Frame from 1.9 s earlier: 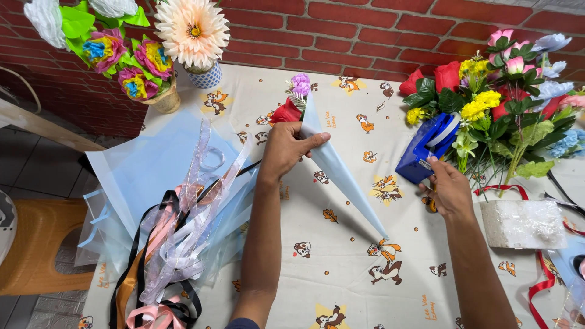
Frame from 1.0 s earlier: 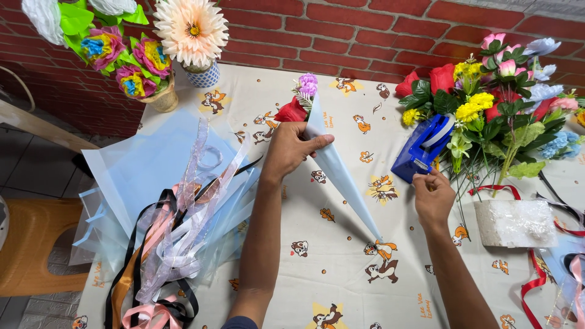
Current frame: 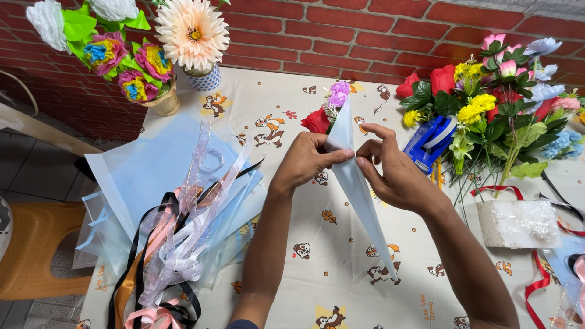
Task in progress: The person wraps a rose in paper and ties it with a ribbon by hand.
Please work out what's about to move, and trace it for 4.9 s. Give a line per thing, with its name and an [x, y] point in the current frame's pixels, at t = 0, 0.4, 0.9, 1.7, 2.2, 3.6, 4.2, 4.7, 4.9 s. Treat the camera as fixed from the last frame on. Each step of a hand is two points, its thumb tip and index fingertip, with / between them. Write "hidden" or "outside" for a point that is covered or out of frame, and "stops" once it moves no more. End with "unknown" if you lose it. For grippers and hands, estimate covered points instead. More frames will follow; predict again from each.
rose bouquet in light blue paper cone: [347, 171] [346, 172] [343, 173] [348, 179] [341, 165] [326, 176] [331, 174] [326, 167] [324, 158]
left hand: [352, 157]/[347, 150] [352, 157]/[348, 152] [349, 155]/[344, 151] [349, 171]/[346, 157] [343, 159]/[340, 150] [293, 134]/[290, 145] [329, 144]/[319, 132] [332, 137]/[325, 116] [325, 133]/[318, 115]
right hand: [363, 163]/[362, 129] [359, 163]/[362, 131] [353, 164]/[358, 132] [353, 170]/[362, 133] [362, 162]/[361, 154] [343, 156]/[338, 158] [338, 158]/[345, 142] [338, 173]/[338, 157] [317, 229]/[312, 199]

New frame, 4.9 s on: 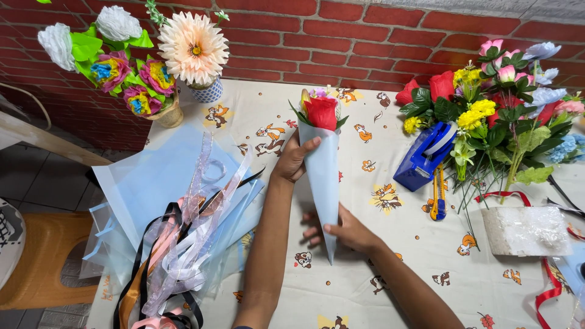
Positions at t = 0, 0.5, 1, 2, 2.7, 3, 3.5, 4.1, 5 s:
rose bouquet in light blue paper cone: [323, 162] [319, 155] [307, 157] [320, 157] [322, 153] [339, 139] [327, 149] [329, 147] [323, 136]
left hand: [322, 138]/[317, 121] [310, 138]/[321, 110] [268, 115]/[322, 105] [283, 119]/[333, 121] [296, 117]/[344, 125] [308, 122]/[353, 120] [328, 135]/[323, 119] [328, 129]/[321, 122] [296, 143]/[300, 139]
right hand: [316, 232]/[312, 203] [315, 243]/[313, 253] [313, 249]/[310, 255] [316, 250]/[306, 240] [317, 248]/[310, 247] [323, 240]/[316, 231] [323, 232]/[315, 225] [321, 228]/[321, 229] [328, 222]/[325, 223]

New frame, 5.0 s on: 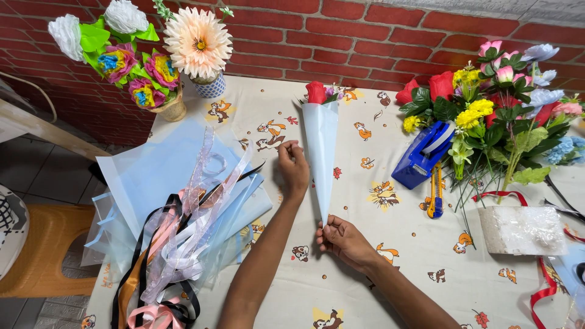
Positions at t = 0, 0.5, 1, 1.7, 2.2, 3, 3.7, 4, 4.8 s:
left hand: [294, 147]/[298, 144] [316, 201]/[315, 194] [320, 209]/[313, 191] [322, 214]/[315, 193] [323, 215]/[314, 194] [323, 214]/[317, 200] stops
right hand: [324, 228]/[321, 228] [324, 222]/[318, 223] [324, 221]/[322, 219] [325, 222]/[328, 216] [325, 221]/[325, 216] [328, 216]/[333, 214] [327, 216]/[337, 210] stops

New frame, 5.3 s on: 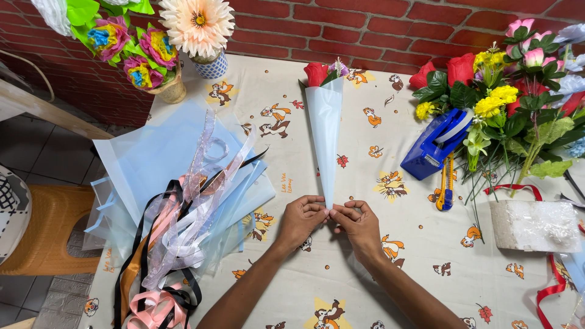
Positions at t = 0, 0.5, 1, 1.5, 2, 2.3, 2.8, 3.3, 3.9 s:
left hand: [329, 213]/[325, 201] [330, 210]/[327, 208] [330, 215]/[326, 211] [329, 216]/[325, 211] [327, 214]/[326, 209] [329, 218]/[326, 210] [327, 218]/[324, 210] [328, 214]/[325, 207] [329, 219]/[324, 216]
right hand: [330, 212]/[346, 205] [326, 217]/[336, 209] [331, 164]/[327, 170] [324, 176]/[315, 171] [322, 205]/[310, 192] [322, 204]/[310, 190] [361, 135]/[358, 135] [348, 78]/[345, 75] [350, 87]/[348, 86]

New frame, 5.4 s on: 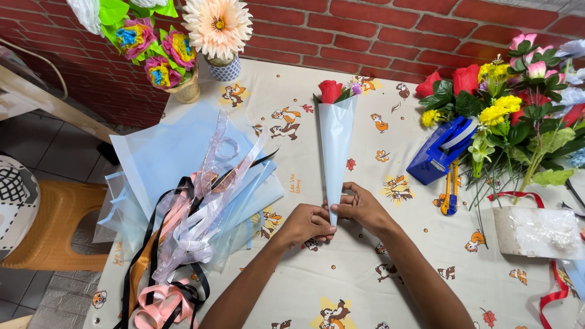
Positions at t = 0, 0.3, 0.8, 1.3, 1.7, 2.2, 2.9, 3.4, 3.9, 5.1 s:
left hand: [335, 231]/[334, 221] [334, 231]/[332, 219] [333, 230]/[327, 219] [324, 216]/[322, 212] [329, 211]/[326, 193] [326, 206]/[326, 191] [308, 190]/[311, 189] [220, 163]/[224, 164] [212, 187]/[209, 188] [267, 157]/[262, 146]
right hand: [330, 210]/[333, 189] [334, 210]/[337, 191] [339, 214]/[342, 194] [341, 214]/[343, 199] [339, 217]/[341, 205] [338, 214]/[339, 202] [363, 175]/[354, 181] [360, 178]/[348, 178] [353, 184]/[346, 182] [352, 181]/[343, 184]

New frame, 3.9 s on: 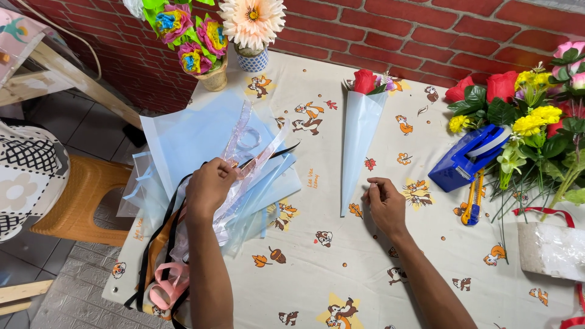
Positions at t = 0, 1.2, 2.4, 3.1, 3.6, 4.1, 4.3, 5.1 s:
black ribbon: [247, 163] [247, 163] [315, 123] hidden [334, 153] [389, 141] [421, 144] [409, 199]
left hand: [234, 175]/[231, 176] [290, 151]/[286, 139] [298, 132]/[299, 129] [397, 139]/[403, 133] [304, 182]/[306, 177] [234, 147]/[242, 147] [228, 140]/[239, 141] [312, 98]/[319, 83]
right hand: [374, 186]/[366, 183] [373, 183]/[364, 185] [375, 182]/[365, 186] [315, 202]/[323, 162] [388, 126]/[363, 122] [524, 152]/[521, 144] [568, 173]/[573, 161] [441, 174]/[442, 154]

